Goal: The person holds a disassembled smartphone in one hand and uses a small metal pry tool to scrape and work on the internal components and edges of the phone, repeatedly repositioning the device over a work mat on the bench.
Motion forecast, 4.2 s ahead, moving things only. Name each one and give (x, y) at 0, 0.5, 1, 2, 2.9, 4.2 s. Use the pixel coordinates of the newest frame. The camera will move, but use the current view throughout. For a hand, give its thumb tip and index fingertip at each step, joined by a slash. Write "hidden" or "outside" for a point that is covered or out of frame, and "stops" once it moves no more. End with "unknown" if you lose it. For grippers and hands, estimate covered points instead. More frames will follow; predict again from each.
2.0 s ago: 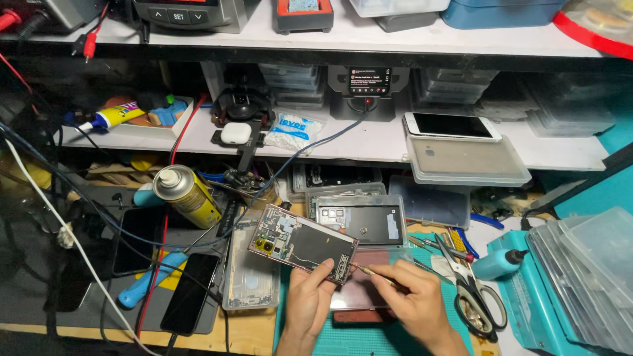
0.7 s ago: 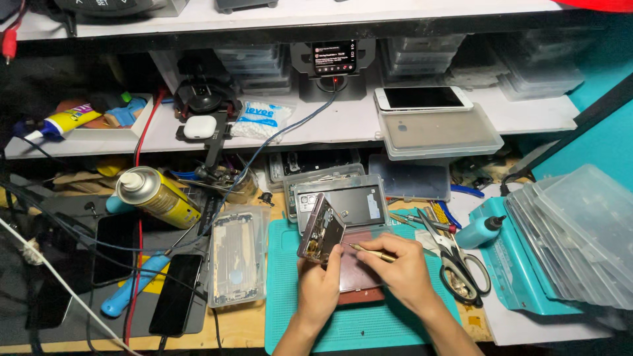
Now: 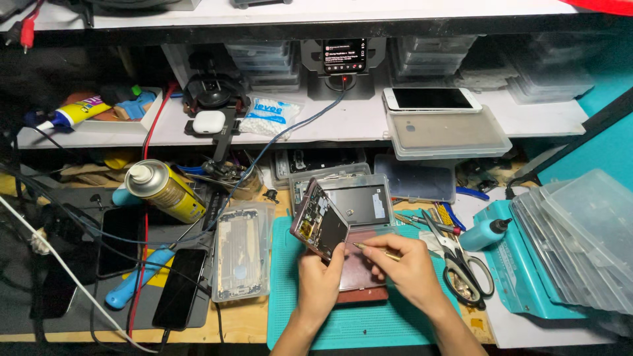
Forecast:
disassembled smartphone with exposed circuitry: (319, 220) (321, 222) (323, 227) (323, 224) (305, 225) (288, 229)
small brass-handled pry tool: (380, 252) (377, 253) (377, 253) (381, 254) (375, 255) (370, 244)
left hand: (342, 246)/(347, 250) (340, 247)/(344, 251) (340, 248)/(341, 255) (342, 247)/(346, 248) (334, 249)/(341, 252) (323, 246)/(331, 249)
right hand: (368, 251)/(363, 248) (367, 255)/(363, 247) (368, 251)/(362, 252) (371, 252)/(366, 250) (366, 253)/(362, 253) (361, 240)/(360, 241)

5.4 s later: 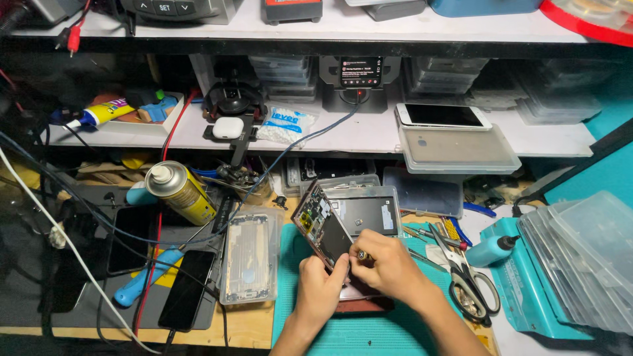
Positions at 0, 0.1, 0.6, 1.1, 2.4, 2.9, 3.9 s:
disassembled smartphone with exposed circuitry: (322, 225) (322, 225) (312, 230) (296, 230) (296, 239) (298, 245) (329, 244)
small brass-handled pry tool: (362, 257) (361, 258) (371, 251) (378, 245) (375, 255) stops
left hand: (346, 256)/(347, 264) (347, 257)/(346, 265) (337, 256)/(338, 266) (316, 241)/(331, 241) (323, 243)/(334, 236) (327, 249)/(333, 243) (340, 244)/(338, 244)
right hand: (352, 261)/(357, 254) (354, 263)/(357, 255) (364, 262)/(368, 254) (382, 253)/(377, 250) (370, 258)/(367, 246) (371, 262)/(368, 250) (366, 253)/(365, 254)

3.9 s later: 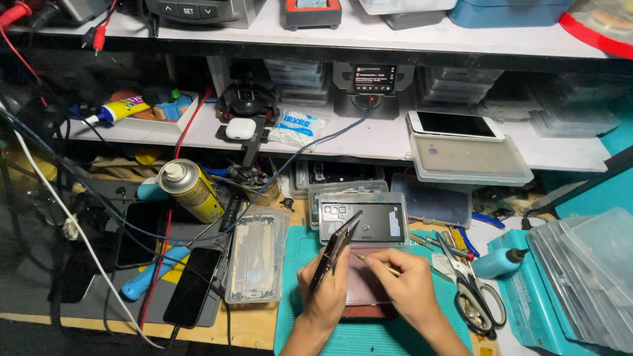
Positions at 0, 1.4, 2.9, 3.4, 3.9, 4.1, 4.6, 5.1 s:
disassembled smartphone with exposed circuitry: (334, 249) (331, 243) (330, 240) (327, 240) (326, 240) (327, 242) (325, 241) (292, 236)
left hand: (346, 249)/(343, 249) (348, 248)/(345, 244) (350, 247)/(347, 243) (347, 247)/(344, 243) (346, 248)/(345, 246) (346, 249)/(344, 245) (345, 249)/(342, 244) (317, 246)/(322, 254)

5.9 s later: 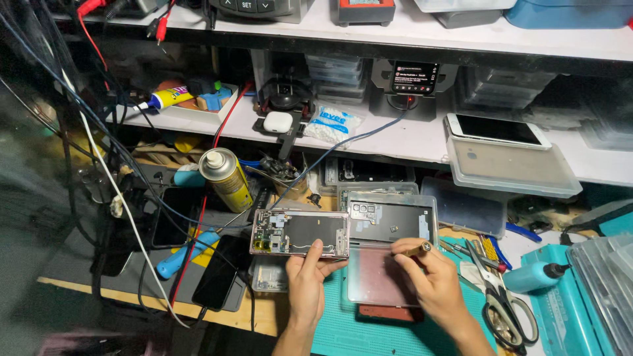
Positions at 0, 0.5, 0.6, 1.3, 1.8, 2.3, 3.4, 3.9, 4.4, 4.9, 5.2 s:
disassembled smartphone with exposed circuitry: (301, 234) (325, 232) (331, 230) (339, 231) (337, 232) (338, 233) (372, 241) (349, 233) (353, 235) (357, 234) (358, 233)
small brass-handled pry tool: (413, 251) (421, 255) (435, 255) (422, 263) (420, 264) (420, 265) (436, 265) (425, 263) (427, 263) (432, 262) (432, 259)
left hand: (316, 242)/(330, 237) (343, 241)/(360, 234) (349, 241)/(367, 235) (363, 240)/(379, 252) (363, 241)/(373, 260) (363, 244)/(372, 265) (391, 251)/(396, 253) (372, 244)/(383, 260) (375, 246)/(385, 262) (379, 247)/(388, 260) (381, 247)/(390, 256)
right hand: (402, 258)/(398, 253) (413, 261)/(414, 254) (422, 260)/(426, 249) (419, 266)/(426, 258) (418, 267)/(424, 259) (418, 268)/(424, 261) (431, 261)/(430, 260) (417, 262)/(420, 257) (419, 263)/(418, 255) (423, 257)/(424, 254) (425, 257)/(424, 257)

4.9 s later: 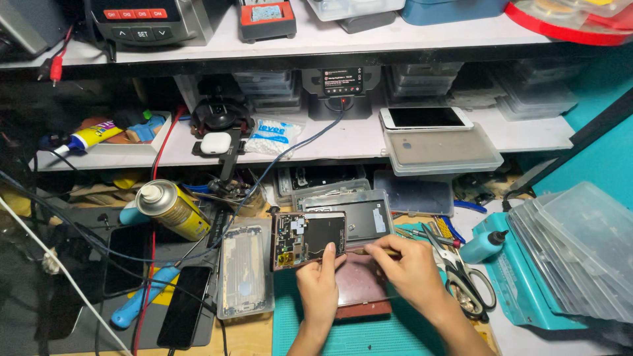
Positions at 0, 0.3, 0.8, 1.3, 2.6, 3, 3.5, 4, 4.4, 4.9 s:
disassembled smartphone with exposed circuitry: (309, 239) (309, 239) (308, 235) (310, 239) (308, 234) (308, 236) (303, 238) (304, 237) (299, 241) (283, 243)
left hand: (331, 248)/(342, 259) (332, 248)/(344, 255) (333, 248)/(340, 249) (338, 253)/(344, 255) (333, 246)/(342, 247) (332, 247)/(340, 245) (331, 247)/(338, 243) (331, 247)/(339, 245) (327, 249)/(334, 245) (313, 251)/(318, 250)

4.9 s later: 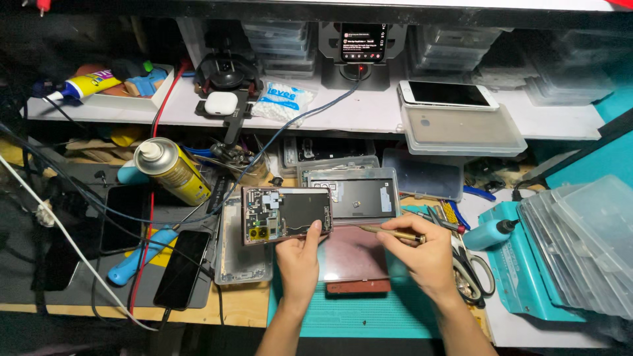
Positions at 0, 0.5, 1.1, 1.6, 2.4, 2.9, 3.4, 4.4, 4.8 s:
disassembled smartphone with exposed circuitry: (287, 215) (270, 216) (275, 217) (285, 215) (297, 216) (308, 225) (320, 228) (321, 226) (322, 220)
small brass-handled pry tool: (396, 233) (399, 225) (380, 221) (401, 227) (380, 228) (384, 229) (386, 225) (380, 223) (382, 220)
left hand: (317, 225)/(322, 225) (301, 224)/(314, 228) (305, 226)/(316, 224) (311, 229)/(320, 222) (323, 233)/(333, 231) (330, 240)/(333, 242) (338, 242)/(339, 235) (337, 241)/(340, 236) (338, 238)/(340, 245)
right hand: (381, 237)/(384, 228) (382, 231)/(383, 220) (373, 228)/(375, 226) (387, 228)/(386, 220) (376, 228)/(376, 218) (377, 226)/(376, 219) (379, 229)/(379, 221) (388, 218)/(379, 230) (390, 218)/(380, 224)

